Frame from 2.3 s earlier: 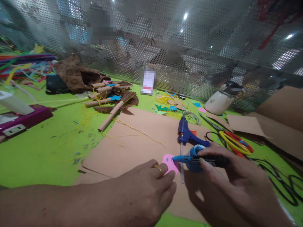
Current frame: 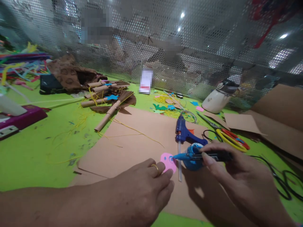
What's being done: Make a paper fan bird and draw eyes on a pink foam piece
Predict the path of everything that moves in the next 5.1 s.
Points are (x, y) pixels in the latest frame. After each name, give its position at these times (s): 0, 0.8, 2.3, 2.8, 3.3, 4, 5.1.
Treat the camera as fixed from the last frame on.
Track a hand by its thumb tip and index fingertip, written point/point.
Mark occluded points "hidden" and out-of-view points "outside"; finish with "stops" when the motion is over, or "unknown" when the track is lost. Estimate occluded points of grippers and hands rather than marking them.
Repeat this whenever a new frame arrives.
black marker pen with blue paint-coated tip: (202, 156) (200, 156) (203, 159) (200, 160) (207, 148) (245, 130) (215, 144)
left hand: (165, 202)/(179, 190) (161, 204)/(175, 190) (160, 203)/(173, 192) (165, 198)/(179, 188) (170, 191)/(164, 187) (164, 203)/(164, 197) (166, 199)/(175, 187)
right hand: (207, 156)/(204, 155) (205, 156)/(202, 154) (206, 159)/(204, 157) (204, 158)/(201, 157) (219, 144)/(215, 146) (254, 111)/(250, 117) (218, 140)/(214, 141)

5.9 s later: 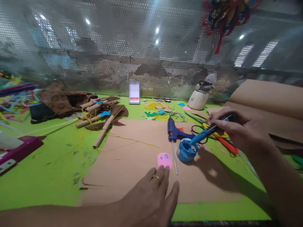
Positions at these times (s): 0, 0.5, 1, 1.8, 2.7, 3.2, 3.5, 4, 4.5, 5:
black marker pen with blue paint-coated tip: (211, 129) (206, 130) (186, 147) (182, 148) (184, 147) (182, 147) (183, 147) (183, 147) (183, 147) (184, 145)
left hand: (172, 217)/(177, 184) outside/(176, 186) (171, 217)/(176, 186) (168, 208)/(176, 184) (167, 206)/(175, 185) (167, 208)/(175, 184) (168, 212)/(175, 184) (168, 214)/(175, 185) (167, 208)/(176, 185) (167, 205)/(176, 183)
right hand: (214, 121)/(215, 123) (213, 124)/(213, 122) (187, 147)/(185, 143) (183, 147)/(182, 146) (185, 145)/(184, 144) (184, 146)/(183, 145) (185, 145)/(184, 145) (184, 146)/(184, 146) (184, 146)/(182, 145) (186, 144)/(184, 143)

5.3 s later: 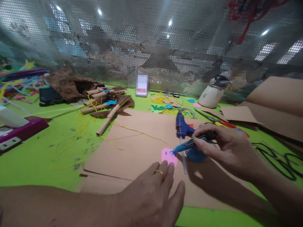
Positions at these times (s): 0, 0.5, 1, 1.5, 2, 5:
black marker pen with blue paint-coated tip: (194, 142) (196, 143) (192, 144) (193, 144) (195, 144) (222, 133)
left hand: (173, 204)/(184, 183) (173, 206)/(184, 183) (174, 209)/(184, 182) (173, 205)/(183, 182) (171, 215)/(183, 184) (175, 220)/(183, 184)
right hand: (196, 140)/(193, 140) (199, 141)/(197, 141) (194, 143)/(192, 141) (197, 144)/(194, 142) (197, 142)/(195, 142) (221, 128)/(221, 128)

